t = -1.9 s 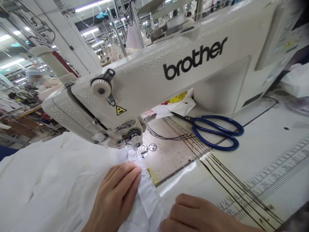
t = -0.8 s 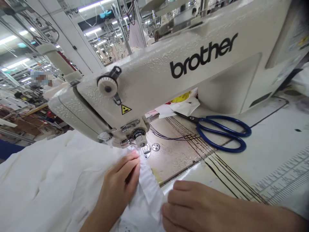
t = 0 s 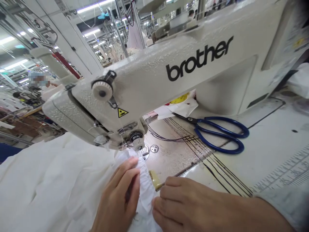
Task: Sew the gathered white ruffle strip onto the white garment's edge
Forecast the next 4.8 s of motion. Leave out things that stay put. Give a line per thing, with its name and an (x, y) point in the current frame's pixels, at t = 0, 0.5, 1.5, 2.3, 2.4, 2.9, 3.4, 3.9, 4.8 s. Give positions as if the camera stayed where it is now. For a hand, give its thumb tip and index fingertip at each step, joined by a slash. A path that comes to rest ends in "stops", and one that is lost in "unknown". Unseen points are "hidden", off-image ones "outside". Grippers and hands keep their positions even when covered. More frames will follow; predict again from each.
white garment: (56, 184) (51, 181) (44, 184) (52, 178) (50, 180) (44, 185) (51, 179) stops
gathered white ruffle strip: (147, 190) (146, 193) (147, 188) (140, 188) (140, 189) (144, 197) (139, 188) (144, 188) (140, 191)
left hand: (136, 178)/(141, 173) (131, 161)/(136, 159) (134, 160)/(137, 162) (131, 171)/(139, 165) (133, 171)/(140, 165) (134, 163)/(140, 160) (132, 164)/(137, 159) (129, 167)/(140, 163) (133, 169)/(139, 165)
right hand: (164, 225)/(160, 222) (151, 187)/(155, 192) (145, 176)/(148, 176) (153, 198)/(145, 200) (154, 198)/(146, 200) (151, 189)/(153, 194) (153, 195)/(148, 203) (159, 198)/(152, 199) (152, 199)/(151, 205)

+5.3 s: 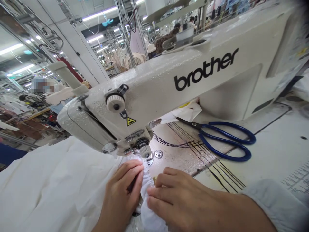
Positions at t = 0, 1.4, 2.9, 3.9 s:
white garment: (58, 187) (56, 192) (46, 207) (46, 207)
gathered white ruffle strip: (149, 203) (168, 220) hidden hidden
left hand: (140, 172)/(145, 169) (131, 162)/(136, 159) unknown
right hand: (160, 203)/(157, 206) (160, 190)/(151, 189) unknown

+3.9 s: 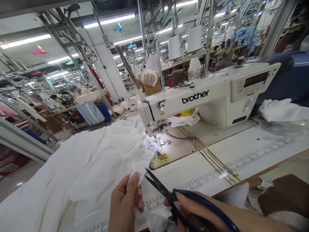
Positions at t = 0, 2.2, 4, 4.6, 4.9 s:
gathered white ruffle strip: (152, 219) hidden (149, 197) stops
blue-handled scissors: (186, 205) (219, 131) (219, 137) stops
right hand: (173, 192)/(172, 221) (213, 148)/(206, 141) (142, 192)/(135, 173) (136, 193)/(134, 195) (138, 196)/(136, 197)

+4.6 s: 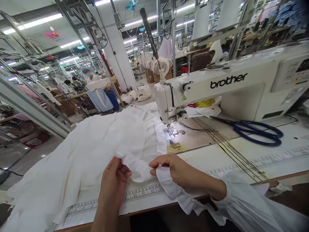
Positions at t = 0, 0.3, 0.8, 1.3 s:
right hand: (151, 174)/(149, 175) (153, 177)/(150, 178) (157, 172)/(160, 177) (155, 167)/(157, 172)

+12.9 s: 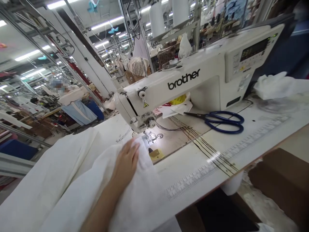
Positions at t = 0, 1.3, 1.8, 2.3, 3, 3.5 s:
white garment: (92, 187) (100, 174) (92, 184) (86, 188) (86, 188) (104, 159)
gathered white ruffle strip: hidden hidden (228, 231) (162, 205) (161, 217) (152, 158)
left hand: (136, 153)/(138, 146) (93, 182)/(98, 179) (117, 183)/(118, 171) (159, 194)/(166, 196) (155, 182)/(155, 187) (145, 140)/(145, 145)

